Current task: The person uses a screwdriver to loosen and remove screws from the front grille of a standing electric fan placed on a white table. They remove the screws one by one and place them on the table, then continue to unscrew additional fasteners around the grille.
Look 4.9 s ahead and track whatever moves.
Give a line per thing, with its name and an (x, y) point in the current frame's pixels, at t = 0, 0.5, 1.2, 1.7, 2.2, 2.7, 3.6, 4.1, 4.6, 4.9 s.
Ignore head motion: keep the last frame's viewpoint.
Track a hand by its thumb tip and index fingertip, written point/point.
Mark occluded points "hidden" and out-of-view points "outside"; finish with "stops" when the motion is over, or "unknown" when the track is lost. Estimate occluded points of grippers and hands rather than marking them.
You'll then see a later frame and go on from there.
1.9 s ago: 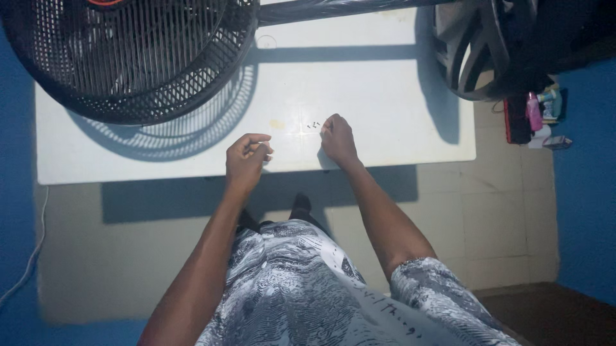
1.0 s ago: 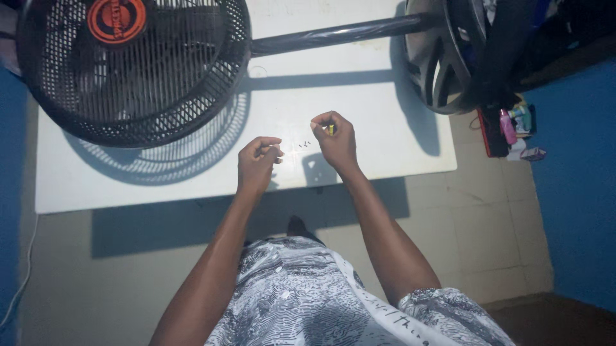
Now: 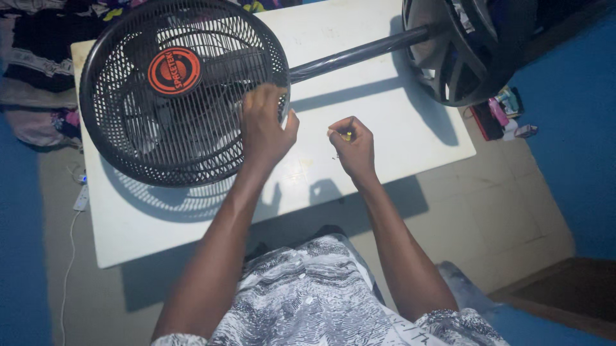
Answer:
small yellow-handled screwdriver: (347, 136) (358, 107) (353, 97) (341, 94) hidden hidden hidden hidden hidden hidden
tiny dark screw: (329, 129) (338, 101) (334, 92) (325, 89) (317, 88) (308, 88) stops
left hand: (291, 115)/(284, 94) (293, 113)/(277, 53) (298, 112)/(286, 57) (301, 109)/(284, 53) (302, 117)/(280, 58) (303, 117)/(282, 58) (307, 111)/(283, 57) stops
right hand: (330, 133)/(332, 132) (339, 105)/(342, 102) (335, 97)/(337, 96) (325, 92)/(328, 92) (319, 90)/(321, 88) (312, 89)/(312, 88) (315, 93)/(309, 87) (312, 96)/(304, 90) (311, 90)/(311, 87) (311, 90)/(314, 88)

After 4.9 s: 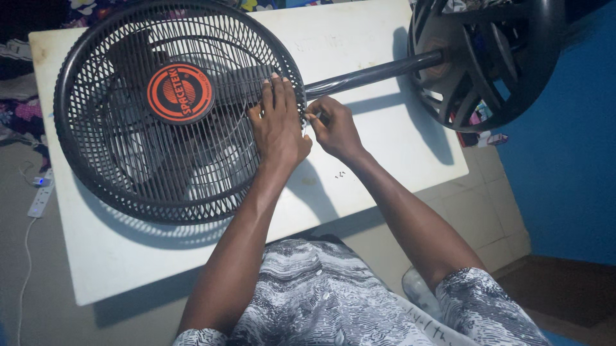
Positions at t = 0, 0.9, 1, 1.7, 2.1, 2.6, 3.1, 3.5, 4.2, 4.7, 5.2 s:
small yellow-handled screwdriver: hidden hidden hidden (345, 110) (345, 97) (337, 95) (330, 103) stops
right hand: (308, 115)/(311, 113) (308, 116)/(311, 113) (309, 116)/(312, 114) (339, 110)/(344, 102) (346, 96)/(337, 92) (334, 97)/(333, 93) (326, 105)/(326, 102) stops

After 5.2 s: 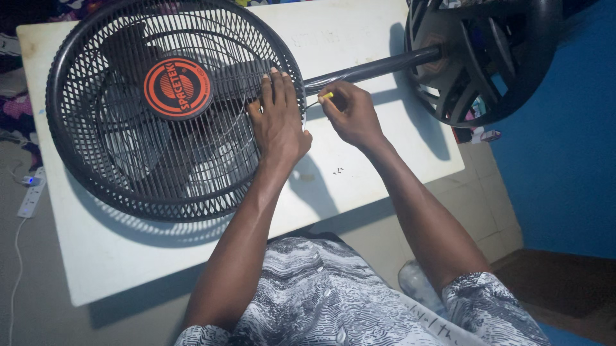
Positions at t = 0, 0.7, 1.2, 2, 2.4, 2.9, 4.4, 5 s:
small yellow-handled screwdriver: (323, 98) (315, 100) (311, 98) (313, 99) (311, 105) (318, 115) (314, 125) (323, 130)
left hand: (299, 133)/(282, 76) (299, 133)/(283, 74) (304, 133)/(285, 76) (326, 144)/(334, 138) (299, 131)/(312, 122) (302, 136)/(309, 122) (308, 144)/(321, 130) (313, 145)/(324, 133)
right hand: (321, 100)/(322, 99) (318, 102)/(317, 95) (315, 101)/(314, 97) (317, 100)/(318, 97) (310, 107)/(311, 101) (320, 119)/(321, 111) (313, 130)/(326, 124) (322, 136)/(329, 132)

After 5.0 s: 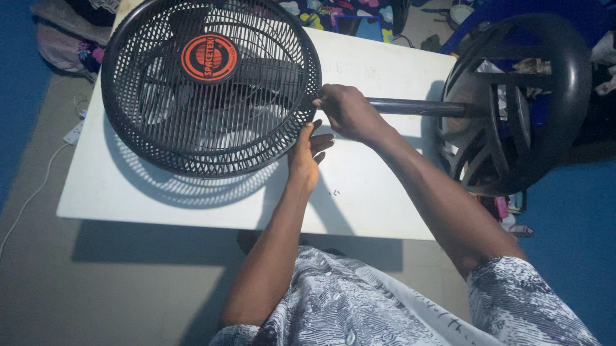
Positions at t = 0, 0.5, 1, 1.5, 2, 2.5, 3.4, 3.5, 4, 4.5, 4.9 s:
right hand: (315, 105)/(322, 106) (314, 96)/(327, 104) (324, 101)/(330, 102) (312, 96)/(331, 106) (317, 99)/(328, 111) (323, 95)/(326, 100) (319, 106)/(327, 104) (316, 105)/(325, 105) (313, 96)/(325, 105) (321, 106)/(330, 106) (317, 104)/(330, 111)

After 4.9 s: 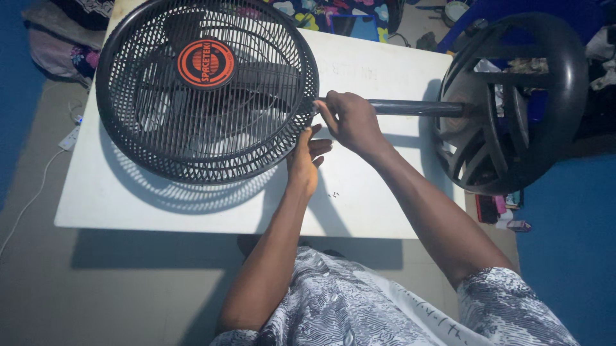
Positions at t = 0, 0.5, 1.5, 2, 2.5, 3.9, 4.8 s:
right hand: (316, 105)/(329, 112) (324, 109)/(325, 100) (319, 107)/(328, 107) (313, 109)/(323, 115) (319, 107)/(326, 111) stops

